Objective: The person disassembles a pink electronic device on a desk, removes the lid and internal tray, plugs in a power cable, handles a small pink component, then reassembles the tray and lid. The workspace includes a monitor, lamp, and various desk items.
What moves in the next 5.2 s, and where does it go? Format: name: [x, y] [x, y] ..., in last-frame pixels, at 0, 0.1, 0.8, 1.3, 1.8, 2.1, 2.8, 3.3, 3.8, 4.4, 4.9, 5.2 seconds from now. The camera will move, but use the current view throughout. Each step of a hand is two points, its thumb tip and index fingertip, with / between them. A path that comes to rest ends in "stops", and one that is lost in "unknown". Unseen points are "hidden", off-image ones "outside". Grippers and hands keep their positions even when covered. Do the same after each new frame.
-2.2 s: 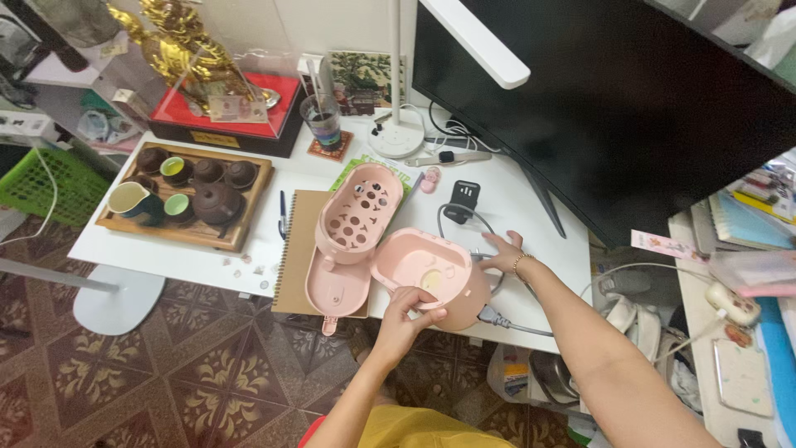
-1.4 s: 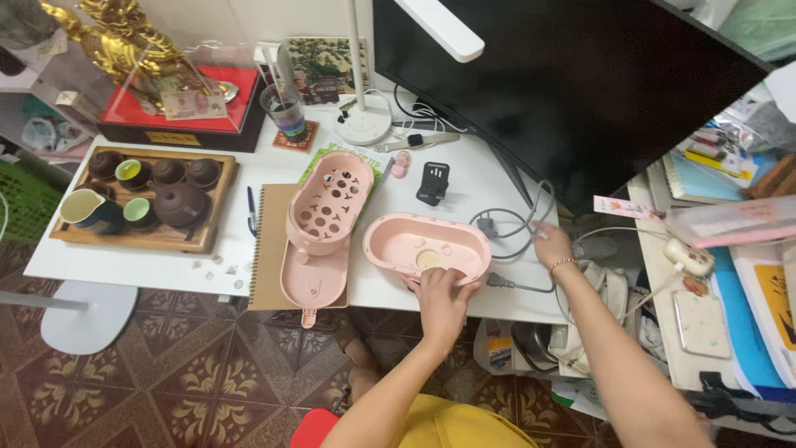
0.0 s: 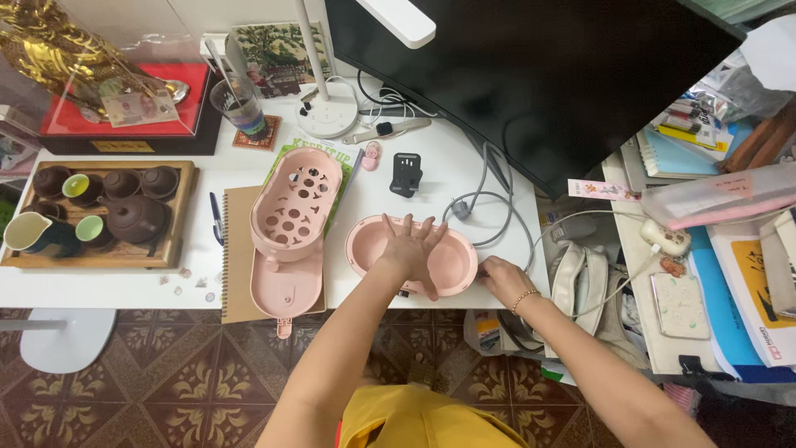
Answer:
pink perforated steamer tray: [297, 204] [297, 204] [297, 204] [297, 204] [297, 204] [297, 204] [297, 204] [297, 204] [297, 204] [295, 209] [282, 214] [287, 226]
gray power cable: [501, 219] [502, 217] [504, 215] [505, 214] [502, 193] stops
left hand: [428, 304]/[443, 224] [428, 303]/[443, 224] [428, 303]/[443, 223] [427, 305]/[444, 224] [428, 304]/[445, 224] [433, 303]/[448, 223] [396, 239]/[372, 205] [357, 255]/[346, 247] [343, 247]/[330, 248] [286, 246]/[301, 248] [261, 256]/[277, 254] [260, 265]/[279, 264]
right hand: [483, 280]/[484, 272] [483, 280]/[484, 273] [479, 276]/[480, 265] [474, 281]/[476, 270] [474, 282]/[481, 227] [475, 277]/[473, 227] [492, 262]/[488, 244] [466, 245]/[469, 227] [459, 232]/[467, 217] [461, 232]/[470, 216] [441, 222]/[455, 199] [386, 180]/[382, 170]

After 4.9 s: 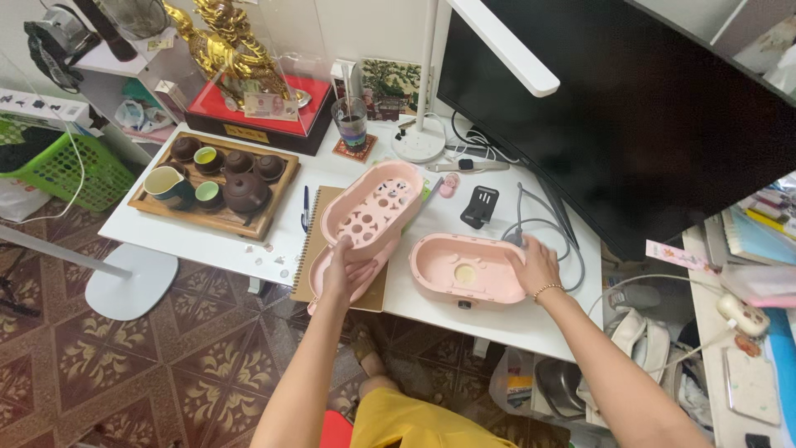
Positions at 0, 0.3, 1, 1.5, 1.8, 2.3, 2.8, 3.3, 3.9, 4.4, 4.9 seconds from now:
small pink correction tape dispenser: [450, 180] [450, 180] [449, 183] [448, 185] [448, 182] [452, 186] [455, 211] [450, 205] [443, 179] [459, 173] [469, 172]
small pink cap: [446, 190] [446, 190] [453, 186] [460, 183] [464, 180] [470, 179] [442, 198] [432, 195] [423, 175] [437, 171] [444, 172]
left hand: [346, 240]/[353, 245] [343, 248]/[353, 253] [363, 243]/[383, 287] [396, 209]/[406, 216] [430, 185]/[437, 189] [435, 188]/[445, 196] [447, 223]/[453, 227] [446, 222]/[457, 223] [431, 175]/[450, 186] [438, 171]/[446, 181] [445, 169]/[452, 181]
right hand: [506, 252]/[522, 235] [464, 204]/[462, 194] [444, 206]/[446, 181] [443, 190]/[450, 182] [455, 184]/[448, 181] [471, 176]/[462, 175] [441, 186]/[434, 192] [429, 170]/[421, 192] [446, 184]/[441, 173] [461, 171]/[450, 172] [472, 164]/[457, 172]

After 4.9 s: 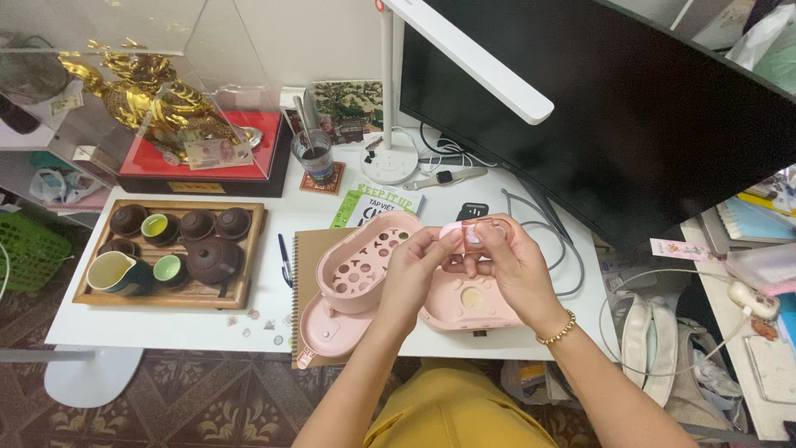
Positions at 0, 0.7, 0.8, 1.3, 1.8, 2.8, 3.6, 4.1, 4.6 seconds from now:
small pink correction tape dispenser: [483, 235] [552, 204] [550, 208] [509, 231] [501, 238] [509, 248] [499, 249] [497, 249] [490, 246]
small pink cap: [451, 235] [370, 211] [385, 217] [455, 238] [471, 238] [469, 253] [465, 244] [461, 246] [455, 243]
left hand: [454, 235]/[461, 241] [370, 213]/[384, 224] [381, 211]/[396, 223] [448, 235]/[468, 237] [450, 237]/[472, 234] [455, 261]/[466, 244] [456, 249]/[467, 247] [461, 255]/[469, 248] [454, 250]/[460, 248]
right hand: [485, 226]/[466, 232] [574, 192]/[543, 203] [570, 196]/[540, 205] [536, 221]/[498, 224] [520, 237]/[491, 222] [515, 259]/[513, 235] [481, 253]/[486, 234] [477, 249]/[488, 237] [472, 245]/[481, 234]

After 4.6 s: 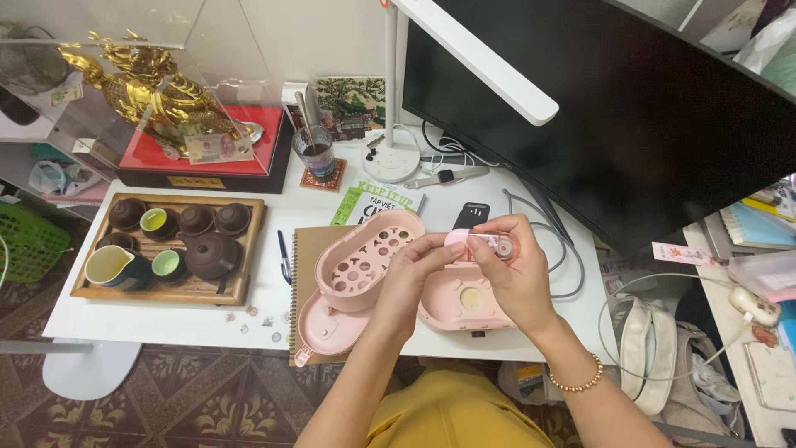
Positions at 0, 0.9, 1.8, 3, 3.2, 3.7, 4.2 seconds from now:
pink perforated steamer tray: [369, 259] [369, 259] [376, 239] [378, 248] [375, 254] [369, 264] [400, 246]
small pink correction tape dispenser: [491, 245] [464, 237] [468, 200] [453, 209] stops
small pink cap: [456, 241] [442, 235] [453, 202] [441, 214] stops
left hand: [455, 249]/[461, 247] [440, 242]/[440, 219] [412, 231]/[413, 221] [350, 244]/[343, 236] [338, 264]/[321, 255] [340, 295]/[324, 293] [343, 267]/[337, 256]
right hand: [474, 244]/[483, 233] [485, 247]/[476, 236] [476, 198]/[476, 192] [486, 186]/[480, 185] [479, 209]/[471, 206] [410, 233]/[410, 236] [461, 236]/[470, 213]

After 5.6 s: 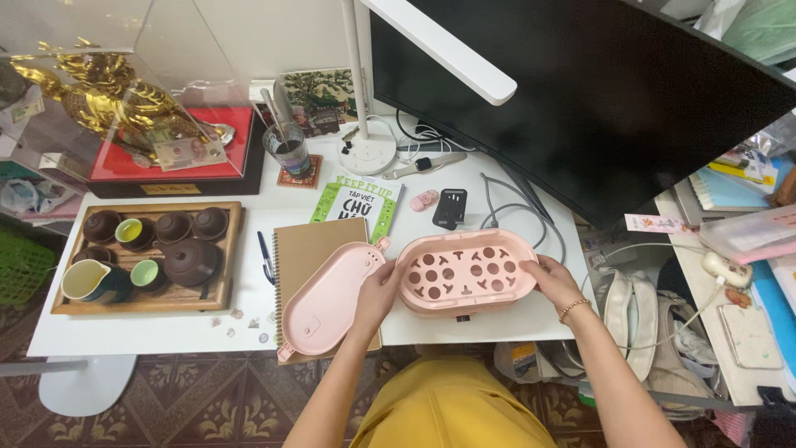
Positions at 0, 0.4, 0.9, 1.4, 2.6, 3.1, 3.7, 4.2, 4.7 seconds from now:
right hand: [521, 262]/[526, 259] [523, 267]/[524, 263] [521, 265]/[532, 261] [517, 267]/[536, 245] [541, 251]/[529, 273] [530, 259]/[527, 275] [529, 261]/[527, 276] [527, 259]/[529, 268] [521, 262]/[532, 268]

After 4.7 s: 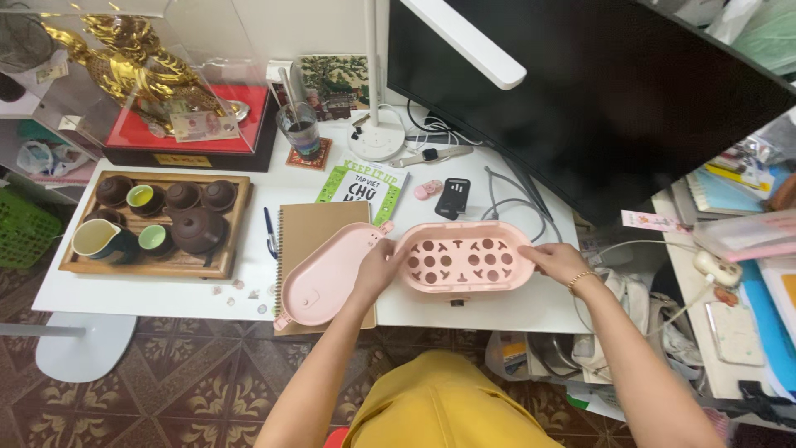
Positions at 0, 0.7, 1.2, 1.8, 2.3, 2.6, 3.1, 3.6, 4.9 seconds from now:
pink perforated steamer tray: [464, 258] [445, 264] [461, 269] [491, 253] [481, 260] [475, 267] stops
left hand: [407, 250]/[396, 248] [388, 268]/[380, 261] [399, 269]/[388, 244] [427, 285]/[413, 253] [420, 276]/[392, 249] [428, 287]/[399, 252] [422, 288]/[396, 261] [416, 285]/[395, 266] [412, 285]/[398, 269]
right hand: [519, 251]/[530, 259] [545, 241]/[535, 220] [563, 256]/[550, 232] [576, 214]/[566, 212] [565, 227]/[559, 203] [526, 251]/[541, 229] [534, 250]/[537, 223] [533, 249]/[534, 231] [536, 248]/[530, 241]

